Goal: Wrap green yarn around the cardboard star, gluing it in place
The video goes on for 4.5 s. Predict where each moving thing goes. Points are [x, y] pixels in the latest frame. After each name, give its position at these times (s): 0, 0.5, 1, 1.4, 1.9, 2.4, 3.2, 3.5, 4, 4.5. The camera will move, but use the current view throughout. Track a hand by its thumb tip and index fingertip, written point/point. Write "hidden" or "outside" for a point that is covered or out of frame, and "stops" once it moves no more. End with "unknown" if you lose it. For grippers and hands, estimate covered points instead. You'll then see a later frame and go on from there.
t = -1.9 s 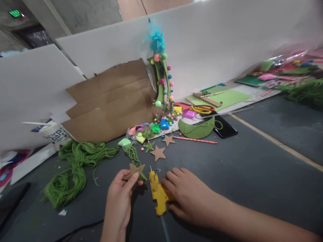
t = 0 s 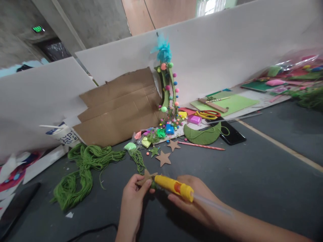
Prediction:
cardboard star partly wrapped in green yarn: [148, 177] [147, 178] [148, 178] [148, 178] [147, 178] [146, 178] [159, 187] [159, 186] [161, 186] [165, 194]
yellow hot glue gun: [175, 188] [175, 188] [175, 188] [175, 188] [175, 188] [175, 189] [179, 203] stops
left hand: [152, 178]/[148, 180] [152, 179]/[148, 180] [152, 179]/[149, 180] [151, 179]/[148, 180] [151, 179]/[147, 180] [149, 178]/[144, 179] [162, 187]/[157, 184] [162, 185]/[157, 185] [166, 186]/[160, 185] [172, 194]/[165, 195]
right hand: [169, 193]/[176, 201] [170, 196]/[177, 203] [170, 195]/[176, 202] [170, 195]/[177, 202] [171, 196]/[176, 202] [170, 196]/[178, 198] [168, 197]/[170, 201] [170, 196]/[169, 201] [168, 203]/[171, 208] [172, 189]/[174, 196]

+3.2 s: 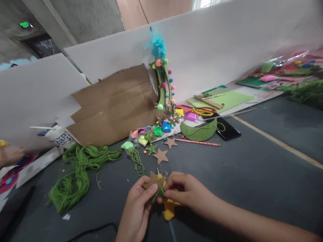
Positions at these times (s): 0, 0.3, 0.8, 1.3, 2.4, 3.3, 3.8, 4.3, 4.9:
cardboard star partly wrapped in green yarn: [156, 185] [156, 185] [158, 184] [162, 192] [166, 192] [164, 193] [167, 192] [169, 190] [169, 181]
left hand: [159, 185]/[154, 183] [159, 183]/[154, 184] [163, 184]/[157, 183] [169, 191]/[162, 193] [172, 192]/[165, 192] [167, 196]/[169, 193] [173, 197]/[166, 190] [166, 188]/[168, 187] [167, 192]/[166, 200]
right hand: [165, 194]/[167, 198] [167, 194]/[166, 199] [165, 200]/[168, 205] [169, 186]/[172, 194] [170, 185]/[171, 188] [172, 185]/[173, 188] [171, 181]/[173, 186] [173, 178]/[176, 184] [175, 169]/[177, 174]

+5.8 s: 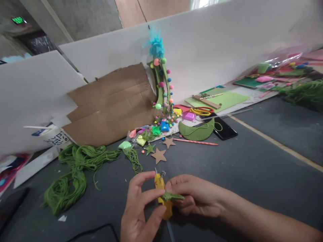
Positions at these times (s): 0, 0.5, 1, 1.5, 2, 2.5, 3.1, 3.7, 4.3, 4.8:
cardboard star partly wrapped in green yarn: [171, 196] [167, 205] [166, 204] [163, 194] [160, 193] [161, 194] [159, 192] [160, 190] stops
left hand: [162, 201]/[165, 194] [155, 201]/[159, 204] [156, 200]/[159, 203] [150, 199]/[145, 182] [170, 197]/[161, 186] [171, 197]/[164, 189] [171, 199]/[167, 194] [170, 197]/[170, 191] [169, 197]/[170, 192] [166, 196]/[169, 190]
right hand: [165, 191]/[174, 197] [161, 210]/[167, 212] [162, 210]/[166, 207] [163, 183]/[168, 188] [167, 185]/[168, 193] [166, 185]/[168, 189] [164, 186]/[169, 190] [163, 183]/[169, 190] [163, 182]/[168, 189] [163, 180]/[168, 188]

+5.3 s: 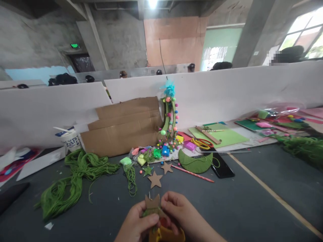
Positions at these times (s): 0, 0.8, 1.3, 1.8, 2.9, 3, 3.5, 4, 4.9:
cardboard star partly wrapped in green yarn: [153, 208] hidden hidden [136, 198] [149, 210] stops
scissors with red and yellow handles: [200, 143] [200, 143] [197, 141] [217, 145] [166, 194] [166, 194] [164, 197] stops
right hand: [159, 198]/[161, 208] [183, 167]/[181, 172] [195, 141]/[197, 138] [209, 149]/[210, 152] [157, 210]/[163, 201] [157, 210]/[163, 203] [158, 214]/[161, 206] [157, 215]/[160, 205] [156, 214]/[160, 203]

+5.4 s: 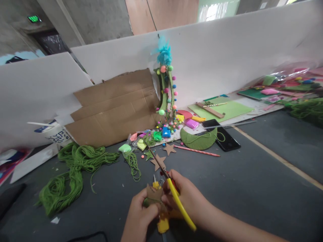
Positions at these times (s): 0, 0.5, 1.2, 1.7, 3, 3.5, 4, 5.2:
cardboard star partly wrapped in green yarn: [155, 198] [155, 197] [156, 196] [157, 196] [129, 196] [128, 196] [134, 194] [165, 205]
scissors with red and yellow handles: [170, 181] [170, 179] [172, 173] [175, 173] hidden hidden [179, 190] [190, 180]
left hand: [161, 206]/[162, 198] [160, 206]/[163, 195] [163, 204]/[167, 193] [166, 205]/[167, 192] [138, 198]/[136, 195] [139, 195]/[138, 191] [145, 198]/[145, 182] [178, 213]/[178, 197]
right hand: [165, 201]/[167, 189] [166, 201]/[167, 188] [159, 195]/[166, 186] [160, 193]/[169, 186] unknown

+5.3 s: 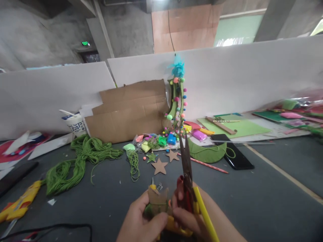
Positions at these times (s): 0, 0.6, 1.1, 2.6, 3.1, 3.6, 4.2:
cardboard star partly wrapped in green yarn: [158, 204] [159, 203] [159, 201] [144, 190] [136, 187] [138, 184] [137, 182]
scissors with red and yellow handles: [190, 186] [192, 187] [193, 186] [188, 190] [180, 190] [177, 187] [175, 186]
left hand: [171, 212]/[174, 199] [169, 214]/[171, 200] [170, 214]/[170, 202] [153, 194]/[153, 194] [147, 191]/[147, 190] [150, 195]/[152, 188] [150, 190]/[150, 185]
right hand: [167, 210]/[176, 202] [173, 212]/[181, 201] [172, 206]/[177, 200] [179, 211]/[181, 199] [183, 198]/[186, 188] [183, 197]/[186, 188] [183, 194]/[184, 188]

